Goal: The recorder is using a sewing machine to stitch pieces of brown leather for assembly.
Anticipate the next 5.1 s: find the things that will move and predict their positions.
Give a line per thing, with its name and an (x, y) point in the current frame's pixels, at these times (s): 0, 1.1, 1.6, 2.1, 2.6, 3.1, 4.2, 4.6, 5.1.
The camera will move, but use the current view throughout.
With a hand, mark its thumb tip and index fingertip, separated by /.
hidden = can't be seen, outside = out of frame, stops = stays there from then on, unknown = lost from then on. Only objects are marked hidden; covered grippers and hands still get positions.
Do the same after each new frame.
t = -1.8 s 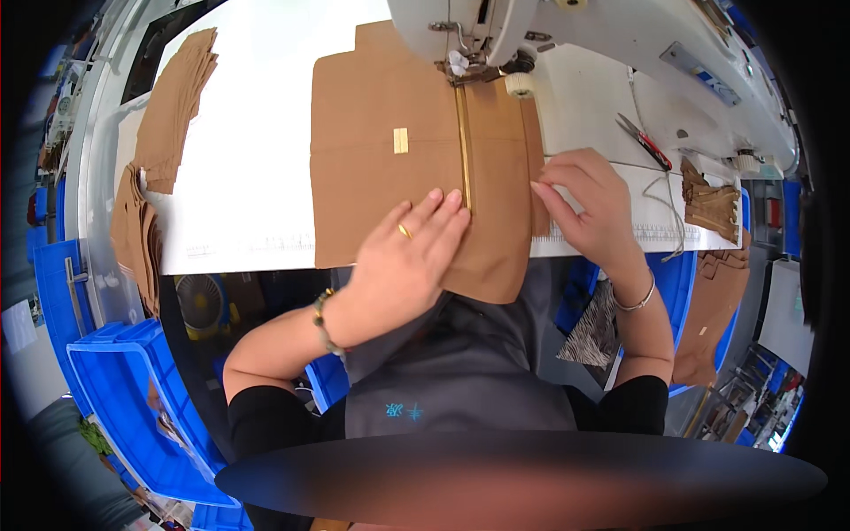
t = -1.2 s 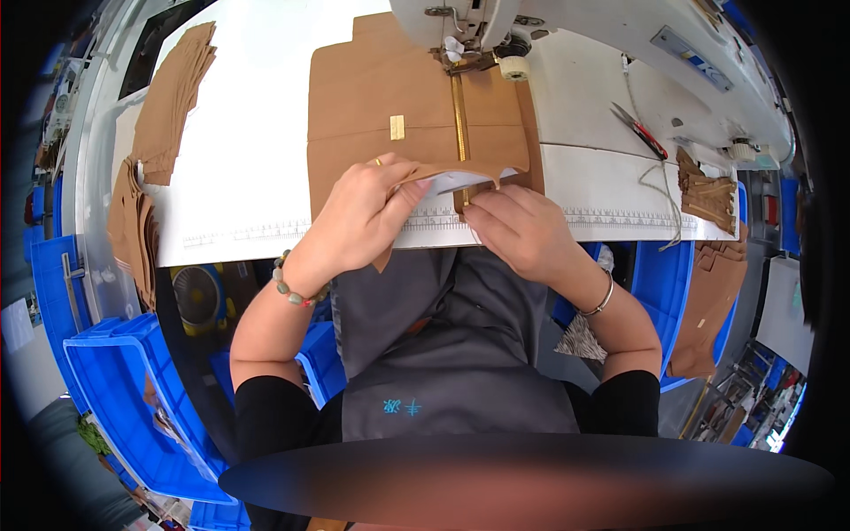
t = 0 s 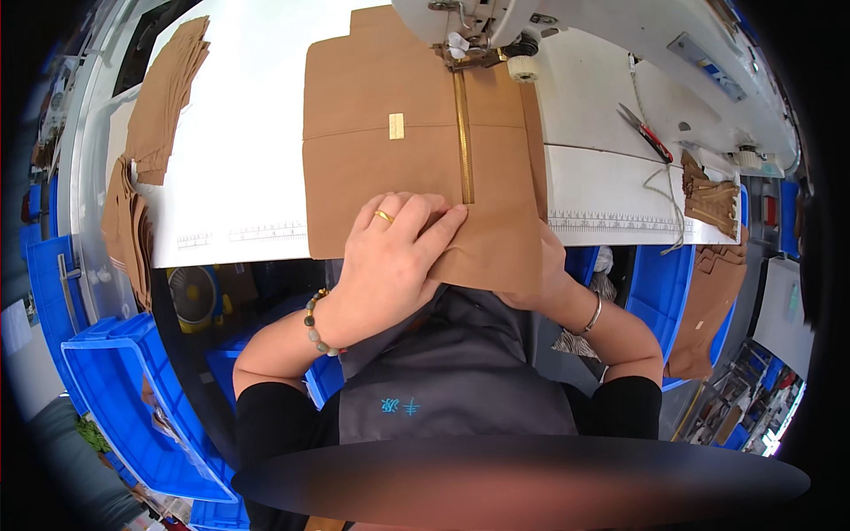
brown leather panel with gold zipper: (426, 149) (426, 151) (427, 146) (426, 143) (423, 142) (420, 143) (421, 119) (420, 92) (422, 88)
left hand: (435, 252)/(459, 211) (460, 285)/(461, 213) (446, 253)/(457, 213) (458, 222)/(453, 133) (459, 229)/(446, 134) (459, 231)/(448, 135) (454, 195)/(452, 103) (456, 165)/(444, 78) (452, 168)/(453, 114)
right hand: (474, 259)/(463, 233) (497, 268)/(487, 246) (486, 238)/(472, 216) (481, 245)/(477, 215) (472, 199)/(458, 121) (477, 204)/(463, 127) (479, 191)/(472, 121) (471, 164)/(467, 107) (476, 184)/(473, 134)

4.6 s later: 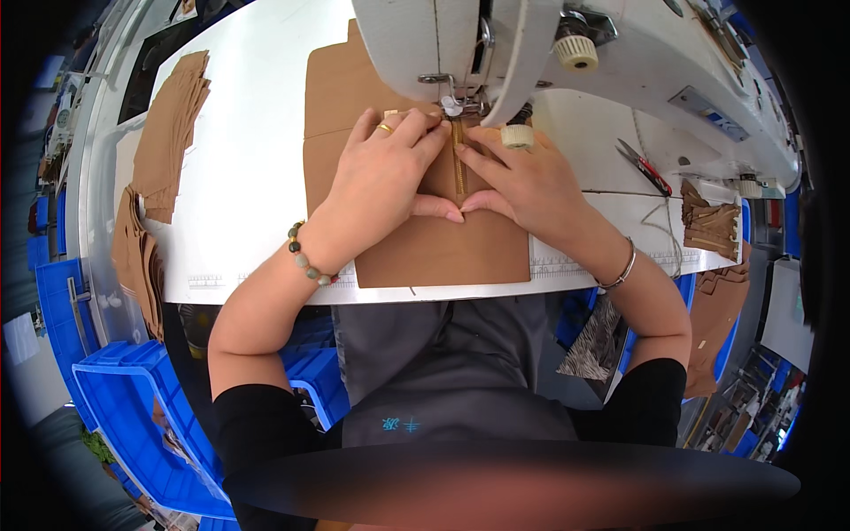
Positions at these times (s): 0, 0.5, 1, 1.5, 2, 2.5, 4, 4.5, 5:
brown leather panel with gold zipper: (418, 139) (420, 135) (418, 116) (410, 108) (396, 98) (394, 100) (392, 100) (393, 100) (390, 84)
left hand: (455, 212)/(442, 123) (451, 215)/(451, 161) (447, 192)/(448, 150) (451, 207)/(449, 157) (454, 177)/(445, 132) (461, 200)/(450, 137) (454, 182)/(446, 131) (457, 180)/(448, 134) (466, 186)/(450, 130)
right hand: (470, 210)/(465, 153) (474, 230)/(471, 181) (473, 205)/(467, 164) (474, 211)/(465, 162) (473, 182)/(473, 142) (471, 184)/(467, 146) (487, 155)/(490, 120) (497, 156)/(498, 123) unknown

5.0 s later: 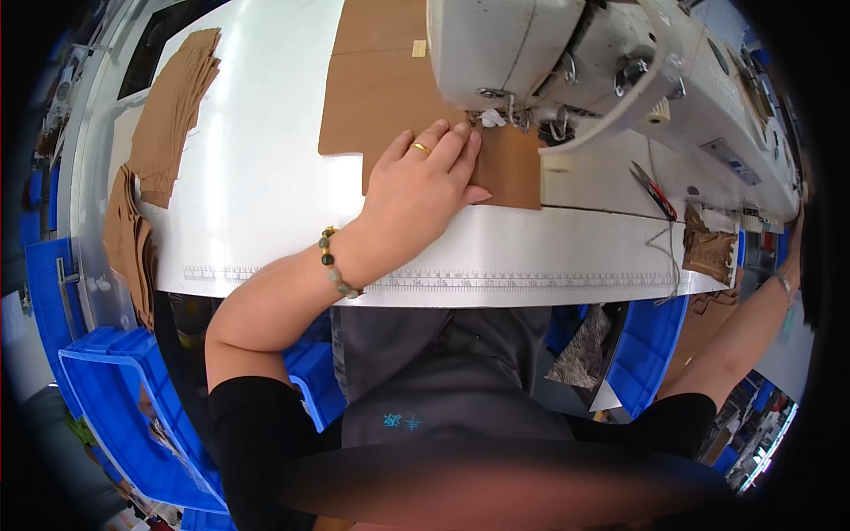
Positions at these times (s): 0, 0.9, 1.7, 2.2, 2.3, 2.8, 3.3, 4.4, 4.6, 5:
brown leather panel with gold zipper: (414, 82) (420, 82) (421, 108) (550, 164) (551, 161) (548, 156) (562, 157) (561, 139) (558, 136) (534, 136)
left hand: (482, 194)/(471, 136) (483, 192)/(475, 137) (507, 183)/(509, 148) (416, 177)/(445, 173) (420, 182)/(445, 173) (477, 171)/(508, 140) (491, 172)/(519, 141) (444, 157)/(462, 138) (442, 146)/(444, 139) (429, 226)/(436, 217)

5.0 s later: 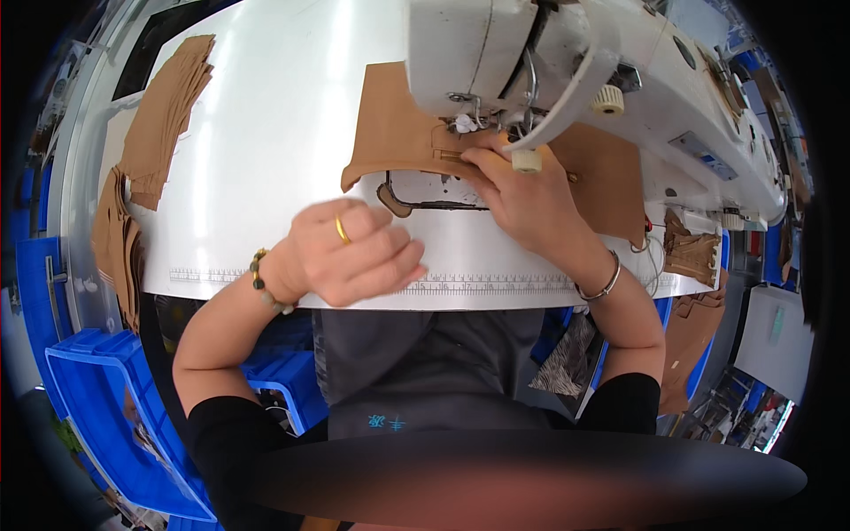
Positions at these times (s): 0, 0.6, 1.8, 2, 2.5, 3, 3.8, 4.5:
brown leather panel with gold zipper: (511, 143) (510, 138) (499, 149) (499, 147) (503, 141) stops
left hand: (407, 230)/(413, 221) (422, 133)/(434, 101) (426, 189)/(439, 154) (436, 200)/(445, 159) (447, 183)/(451, 141) (449, 183)/(453, 142) (459, 185)/(459, 148) (459, 186)/(458, 148)
right hand: (470, 181)/(470, 160) (480, 169)/(480, 155) (467, 258)/(475, 169) (475, 256)/(481, 166) (492, 241)/(495, 150) (769, 208)/(760, 184) (780, 217)/(777, 203) (797, 203)/(788, 196)

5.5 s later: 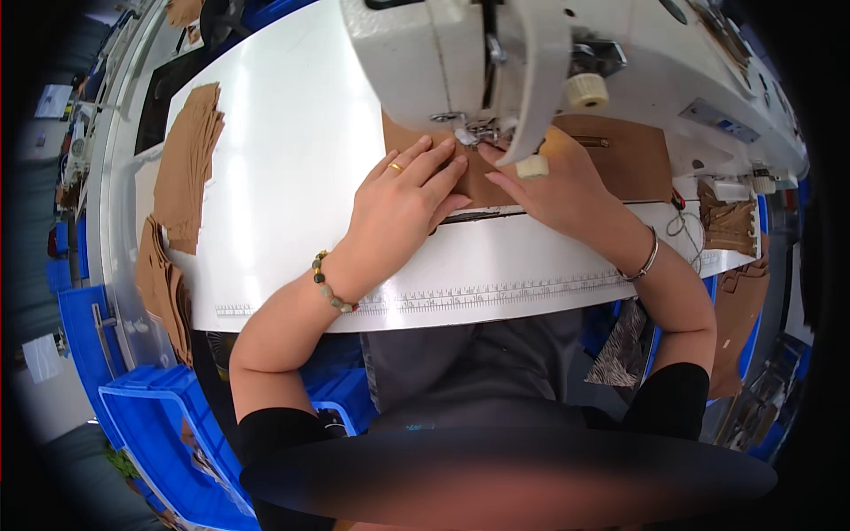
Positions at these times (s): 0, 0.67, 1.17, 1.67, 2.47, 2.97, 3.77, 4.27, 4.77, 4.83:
brown leather panel with gold zipper: (531, 146) (544, 147) (545, 147) (546, 155) (512, 244) (512, 245) (513, 234) stops
left hand: (462, 202)/(459, 162) (458, 192)/(456, 155) (459, 186)/(456, 154) (448, 176)/(450, 145) (443, 207)/(444, 158) (448, 220)/(445, 158) (461, 228)/(460, 162) (472, 230)/(466, 159) stops
right hand: (494, 177)/(496, 157) (502, 163)/(500, 157) (502, 165)/(500, 157) (497, 180)/(497, 169) (473, 231)/(467, 182) (473, 234)/(468, 183) (552, 191)/(545, 161) unknown

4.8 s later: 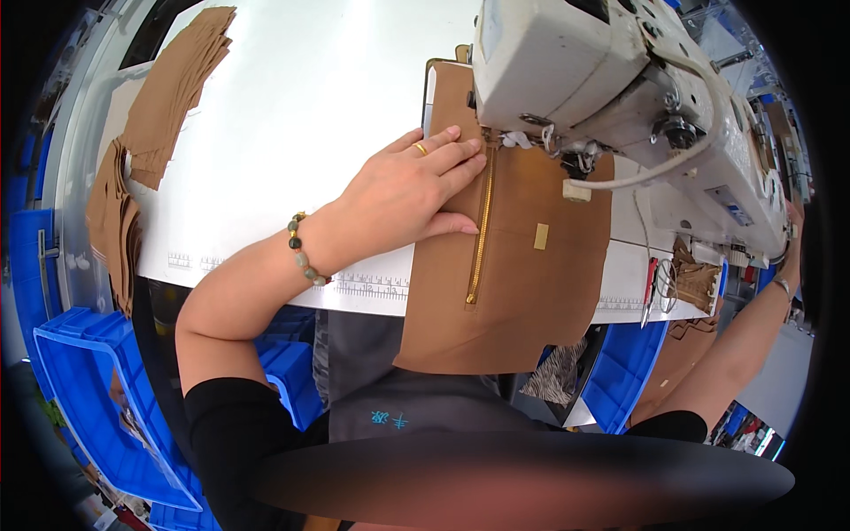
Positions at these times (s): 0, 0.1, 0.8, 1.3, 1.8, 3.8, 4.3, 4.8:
left hand: (468, 229)/(478, 158) (466, 228)/(478, 158) (460, 221)/(478, 155) (451, 190)/(461, 146) (457, 212)/(466, 151) (469, 223)/(481, 160) (466, 225)/(482, 161) (464, 222)/(467, 155)

